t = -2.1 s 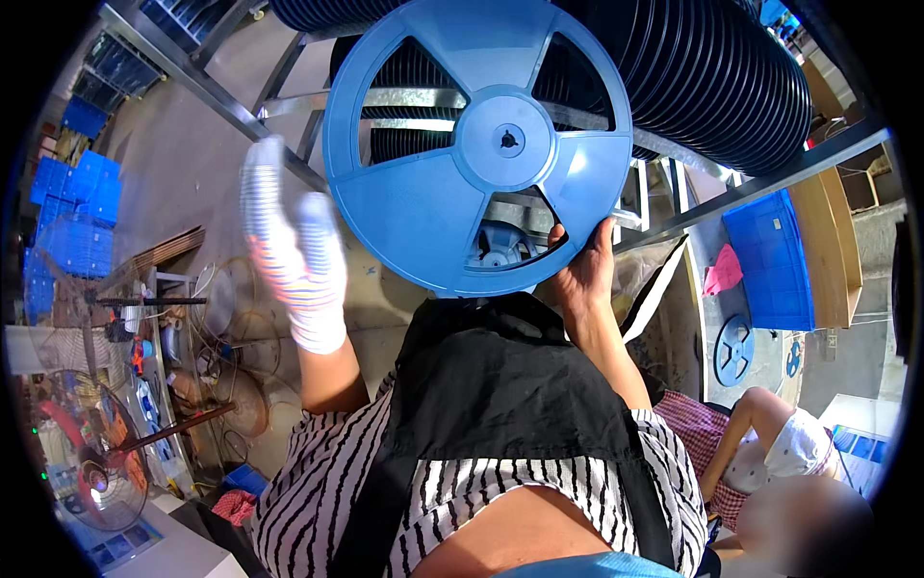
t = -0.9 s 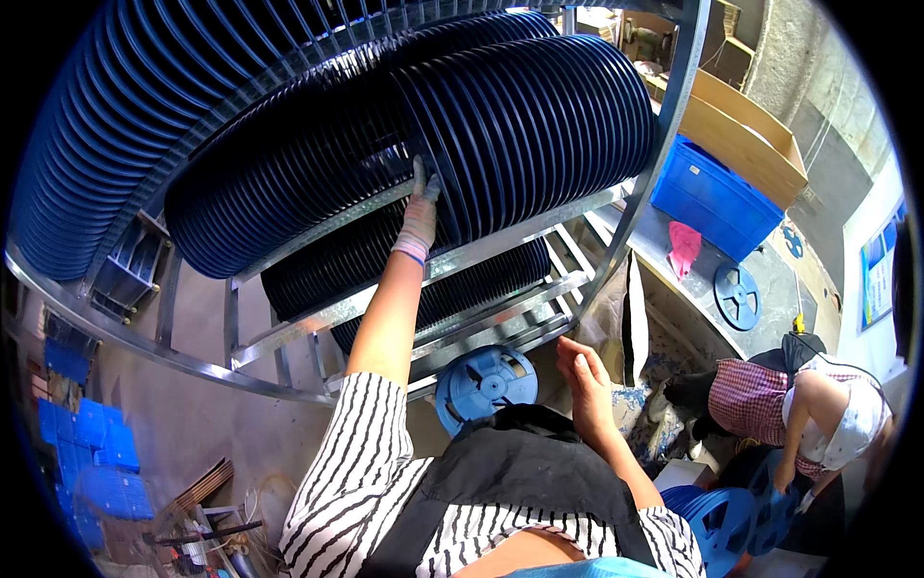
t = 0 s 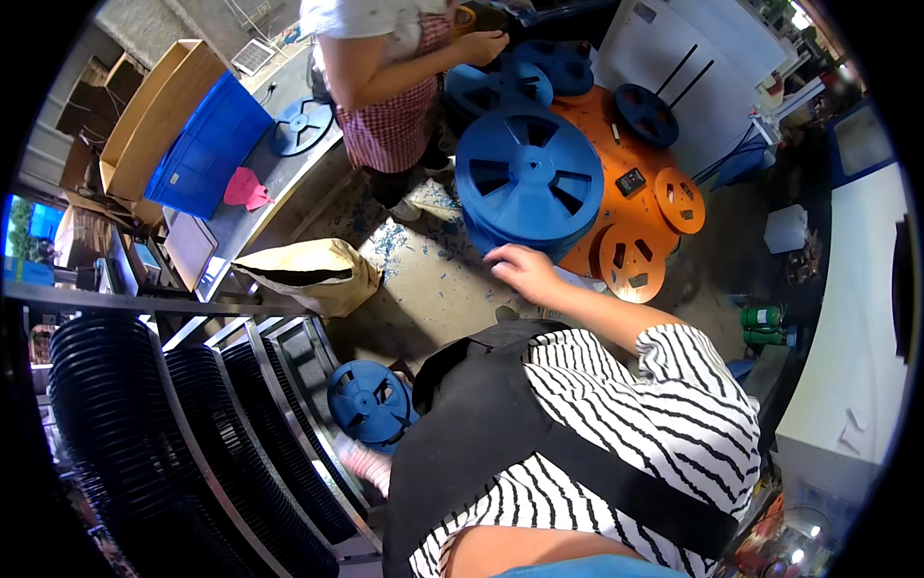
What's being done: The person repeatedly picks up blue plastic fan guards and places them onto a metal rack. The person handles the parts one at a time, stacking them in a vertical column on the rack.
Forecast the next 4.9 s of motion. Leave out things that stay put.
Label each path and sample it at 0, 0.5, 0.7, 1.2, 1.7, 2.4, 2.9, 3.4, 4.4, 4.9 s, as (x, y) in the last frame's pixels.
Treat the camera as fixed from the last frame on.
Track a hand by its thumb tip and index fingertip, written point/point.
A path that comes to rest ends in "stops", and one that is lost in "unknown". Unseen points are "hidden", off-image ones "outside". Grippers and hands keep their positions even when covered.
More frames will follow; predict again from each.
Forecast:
stack of blue plastic reels: (530, 173) (532, 174) (536, 179) (533, 183) (414, 239) (336, 391) (300, 465) (313, 512) (382, 511) (396, 517)
blue plastic reel: hidden hidden hidden hidden hidden hidden (308, 433) (314, 484) (268, 467) (239, 480)
left hand: (354, 428)/(337, 412) (470, 184)/(427, 177) (479, 204)/(441, 189) (466, 219)/(446, 217) (405, 252)/(411, 240) (359, 419)/(353, 413) (322, 468)/(315, 449) (359, 555)/(357, 542) (398, 547)/(397, 535) (416, 553)/(416, 544)
right hand: (498, 270)/(492, 260) (586, 186)/(593, 180) (585, 193)/(591, 185) (585, 196)/(599, 185) (570, 313)/(594, 184) (380, 373)/(347, 339) (362, 490)/(305, 462) (379, 434)/(327, 431) (251, 358)/(266, 378) (222, 370)/(238, 396)

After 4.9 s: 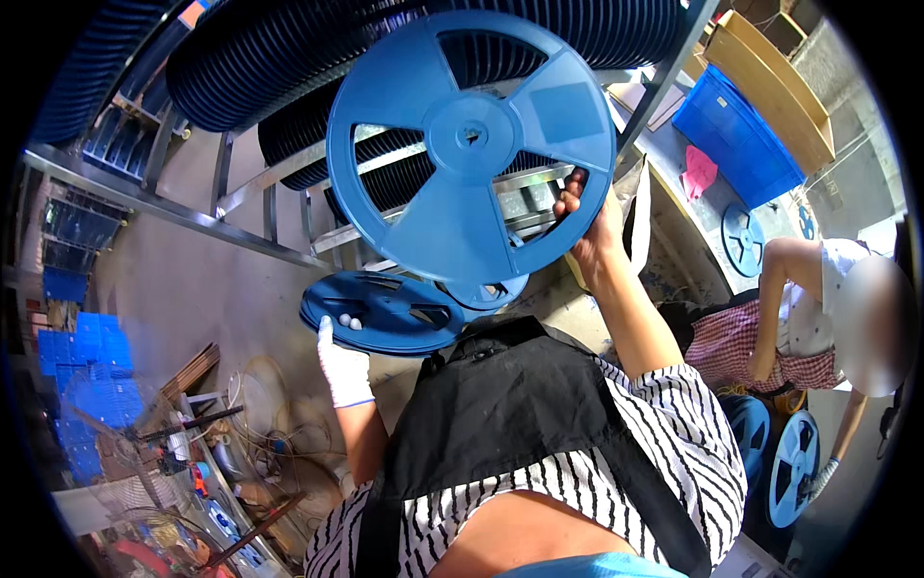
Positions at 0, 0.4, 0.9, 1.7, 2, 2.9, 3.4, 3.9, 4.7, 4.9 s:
stack of blue plastic reels: (384, 312) (366, 307) (359, 301) (359, 306) (356, 282) (406, 313) (393, 306) (381, 312) (345, 305) (339, 310)
blue plastic reel: (471, 140) (490, 56) outside (430, 4) (430, 4) hidden hidden hidden hidden hidden
blue plastic reel: (388, 305) (370, 301) (364, 294) (364, 299) (365, 270) (471, 184) (512, 140) (486, 116) outside outside
left hand: (324, 316)/(333, 315) (316, 309)/(324, 305) (321, 298)/(328, 298) (321, 306)/(331, 306) (296, 310)/(310, 304) (341, 274)/(363, 265) (353, 297)/(362, 298) (340, 307)/(350, 308) (313, 306)/(321, 305) (307, 308)/(315, 308)
right hand: (608, 164)/(577, 174) (588, 119)/(577, 109) (496, 10)/(510, 6) (478, 128)/(469, 89) (458, 326)/(431, 282) (565, 244)/(552, 247) (627, 172)/(610, 161) (609, 148)/(590, 139) (478, 19)/(486, 7) (462, 10)/outside

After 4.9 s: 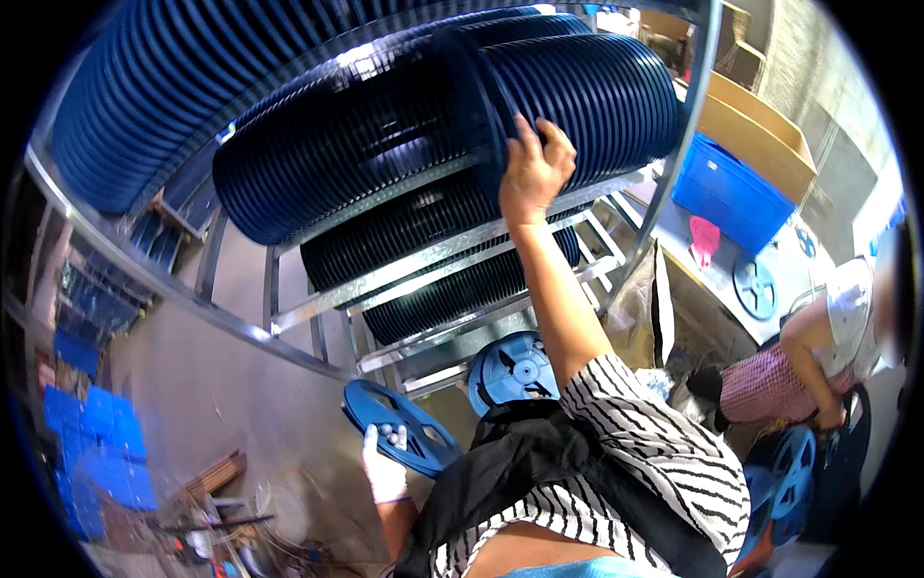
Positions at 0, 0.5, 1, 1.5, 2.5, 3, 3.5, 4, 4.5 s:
stack of blue plastic reels: (403, 428) (408, 417) (423, 421) (438, 432) (458, 453) (479, 430) (471, 405) (477, 386) (485, 384)
blue plastic reel: hidden hidden hidden hidden hidden (546, 123) (557, 121) (592, 147) (617, 181)
left hand: (369, 427)/(378, 426) (376, 412)/(386, 415) (393, 419)/(403, 421) (410, 434)/(420, 438) (451, 458)/(449, 454) (477, 447)/(475, 444) (469, 421)/(466, 423) (475, 402)/(475, 403) (482, 399)/(482, 391)
right hand: (514, 142)/(522, 118) (506, 191)/(513, 157) unknown

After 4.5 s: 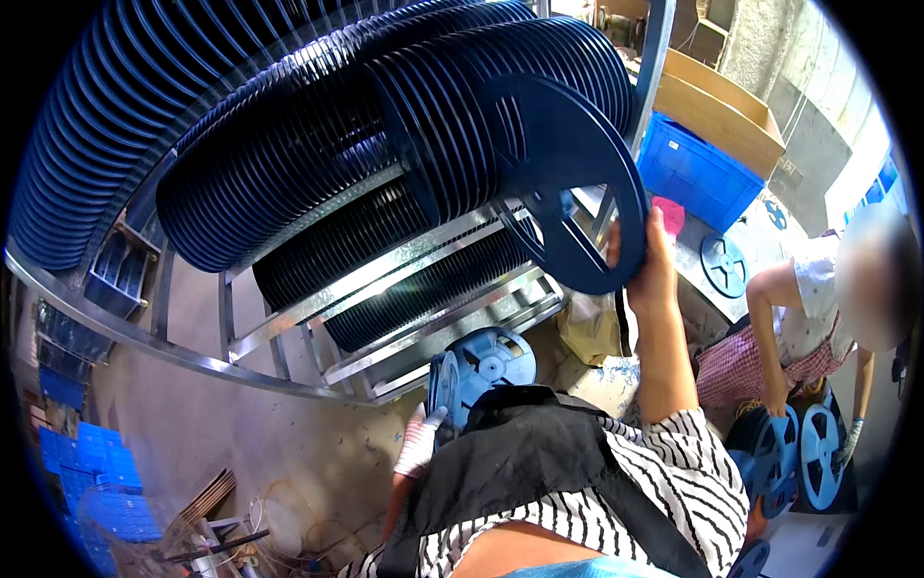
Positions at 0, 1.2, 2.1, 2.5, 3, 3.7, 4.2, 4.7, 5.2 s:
stack of blue plastic reels: (445, 393) (469, 377) (476, 373) (474, 374) (461, 381) stops
blue plastic reel: (560, 182) (618, 120) (610, 122) (596, 125) (471, 116) (466, 112) hidden hidden hidden
left hand: (443, 409)/(444, 400) (472, 396)/(471, 391) (477, 393)/(477, 392) (476, 392)/(467, 384) (467, 406)/(463, 396) (468, 411)/(461, 411) (470, 410)/(455, 408) (472, 406)/(464, 401) (471, 409)/(455, 404)
right hand: (659, 208)/(617, 221) (663, 214)/(659, 209) (654, 212)/(652, 208) (649, 254)/(645, 242) (522, 203)/(484, 188) (489, 163)/(483, 128) (473, 108)/(475, 99) (481, 114)/(486, 108) (481, 99)/(477, 93)

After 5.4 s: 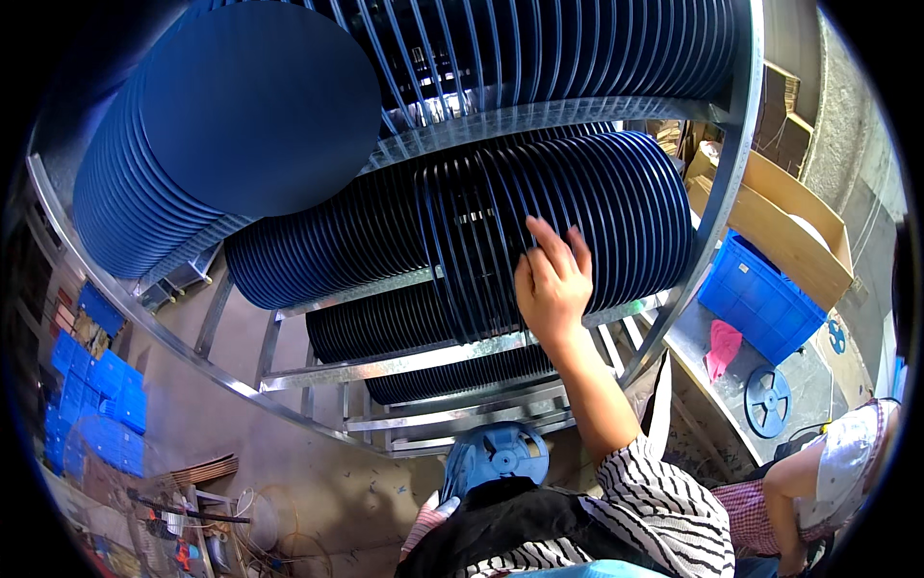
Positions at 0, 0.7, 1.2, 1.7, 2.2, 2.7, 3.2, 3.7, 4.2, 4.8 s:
blue plastic reel: (508, 238) (510, 240) (487, 263) (538, 259) (502, 238) (504, 240) hidden hidden hidden hidden
right hand: (530, 256)/(531, 256) (538, 293)/(540, 301) (500, 347)/(505, 354) (566, 338)/(578, 354) (529, 263)/(527, 268) (497, 287)/(515, 249) (471, 325)/(490, 275) (463, 332)/(456, 292) (563, 283)/(595, 241) (535, 276)/(542, 265)

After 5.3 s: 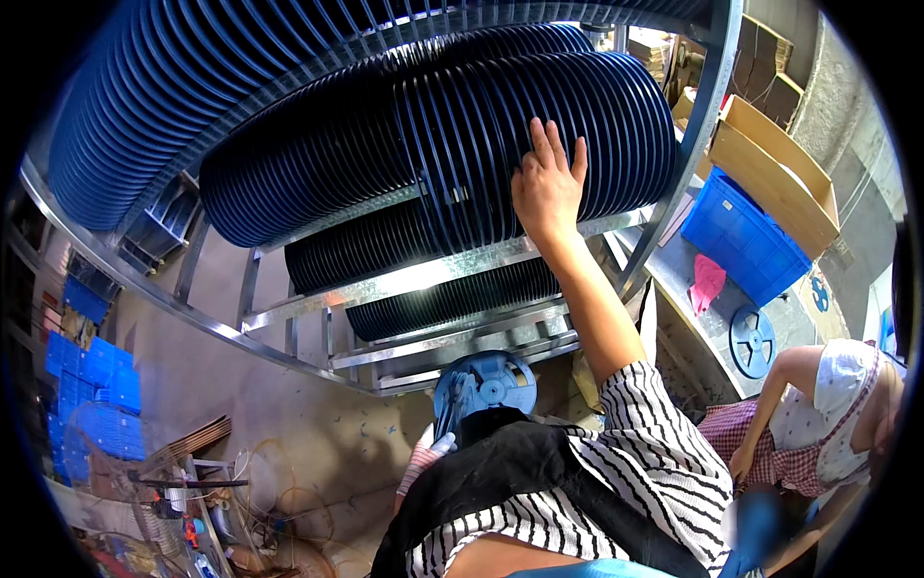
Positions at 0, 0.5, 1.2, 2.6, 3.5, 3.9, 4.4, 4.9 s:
stack of blue plastic reels: (455, 403) (466, 404) (472, 400) (484, 401) (472, 397) (463, 394) stops
blue plastic reel: hidden (509, 147) (547, 217) (638, 207) (551, 170) (504, 139) (504, 148) hidden
left hand: (452, 434)/(446, 422) (458, 437)/(452, 419) (465, 435)/(460, 415) (473, 432)/(470, 409) (471, 429)/(461, 409) (461, 433)/(455, 415) stops
right hand: (522, 169)/(529, 164) (521, 157)/(530, 150) (566, 306)/(581, 282) (732, 250)/(721, 238) (578, 261)/(593, 225) (523, 187)/(540, 150) (496, 208)/(509, 170) (526, 193)/(529, 189)

